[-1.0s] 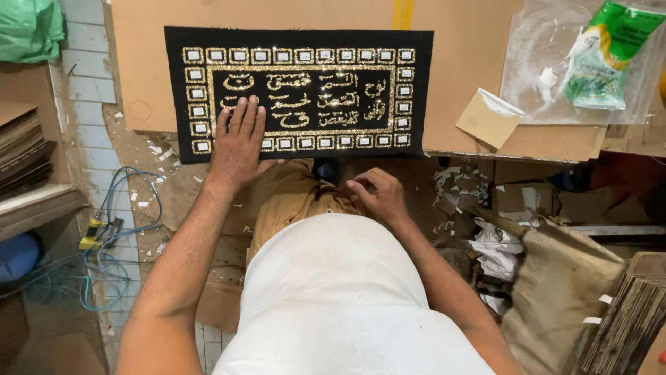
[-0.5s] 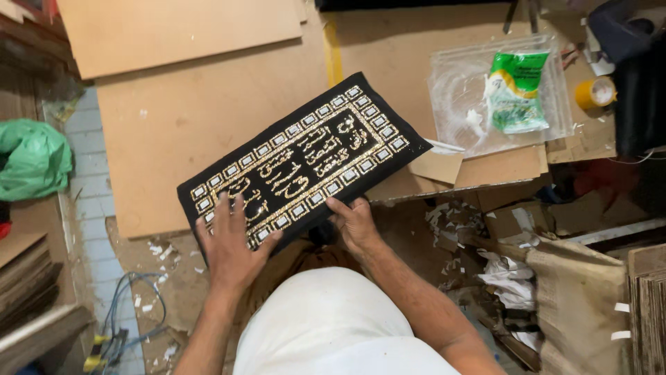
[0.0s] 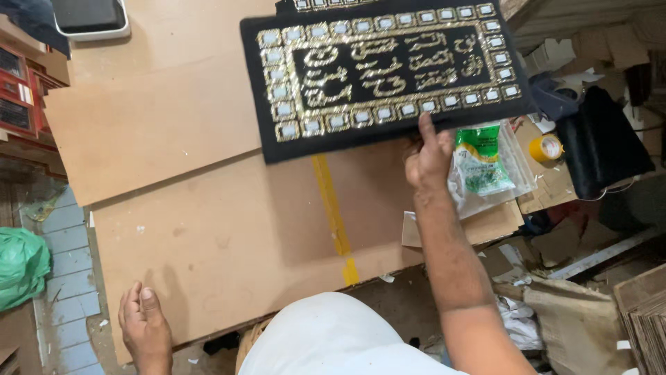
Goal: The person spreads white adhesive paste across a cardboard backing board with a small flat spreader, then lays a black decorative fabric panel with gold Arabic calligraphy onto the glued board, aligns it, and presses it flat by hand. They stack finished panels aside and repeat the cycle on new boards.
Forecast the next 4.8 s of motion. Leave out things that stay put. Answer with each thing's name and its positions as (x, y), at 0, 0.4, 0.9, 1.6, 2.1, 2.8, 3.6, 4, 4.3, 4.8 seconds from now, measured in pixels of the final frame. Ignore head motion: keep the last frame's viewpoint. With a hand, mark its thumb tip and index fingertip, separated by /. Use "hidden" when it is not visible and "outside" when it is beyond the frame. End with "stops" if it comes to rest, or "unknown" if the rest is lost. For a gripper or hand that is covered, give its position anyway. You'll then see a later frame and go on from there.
black fabric panel with gold calligraphy: (385, 75) (389, 17) (381, 27) (339, 67) (339, 67) hidden hidden hidden hidden hidden
rectangular brown backing board: (158, 123) (158, 123) (168, 134) (251, 230) (274, 249) (267, 248) (287, 261) (286, 253) (289, 253) (290, 257)
small flat tan spreader: (413, 229) (413, 229) (413, 229) (431, 234) (484, 236) (472, 199) (440, 253) (324, 295) (241, 334) (225, 336)
left hand: (149, 290)/(138, 284) (177, 202)/(154, 185) (181, 174)/(181, 156) (245, 285)/(256, 257) (308, 301)/(286, 270) (319, 305)/(291, 265) (330, 318)/(311, 279) (214, 279)/(207, 253) (216, 291)/(210, 261) (221, 291)/(215, 260)
right hand: (424, 117)/(429, 113) (420, 46)/(423, 51) (421, 66)/(417, 74) (412, 247)/(453, 255) (464, 251)/(473, 245) (465, 208)/(461, 198) (442, 256)/(433, 252) (337, 293)/(335, 285) (280, 325)/(260, 315) (258, 324)/(255, 317)

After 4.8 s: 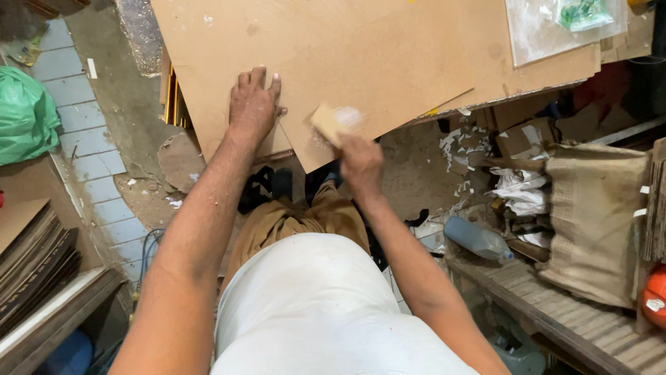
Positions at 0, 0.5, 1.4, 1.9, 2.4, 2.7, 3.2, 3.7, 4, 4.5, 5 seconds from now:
rectangular brown backing board: (359, 81) (359, 78) (326, 62) (333, 60) (331, 59) (341, 81) (345, 87) (355, 94) (358, 96) (366, 98) (365, 94)
small flat tan spreader: (331, 125) (356, 163) (337, 203) (321, 185) (315, 185) (419, 171) (470, 116) (483, 79) (427, 153) (354, 149) (308, 161)
left hand: (286, 114)/(279, 76) (287, 137)/(275, 112) (290, 132)/(288, 86) (291, 133)/(290, 88) (288, 125)/(290, 88) (311, 146)/(316, 116) (272, 112)/(255, 87) (271, 139)/(255, 117) (274, 139)/(256, 79) (283, 142)/(264, 83) (287, 138)/(273, 81)
right hand: (338, 140)/(336, 130) (365, 169)/(358, 163) (340, 210)/(334, 199) (327, 194)/(321, 191) (321, 196)/(321, 193) (410, 179)/(403, 172) (457, 128)/(448, 123) (461, 102)/(464, 93) (419, 169)/(410, 157) (354, 168)/(352, 159) (324, 180)/(321, 175)

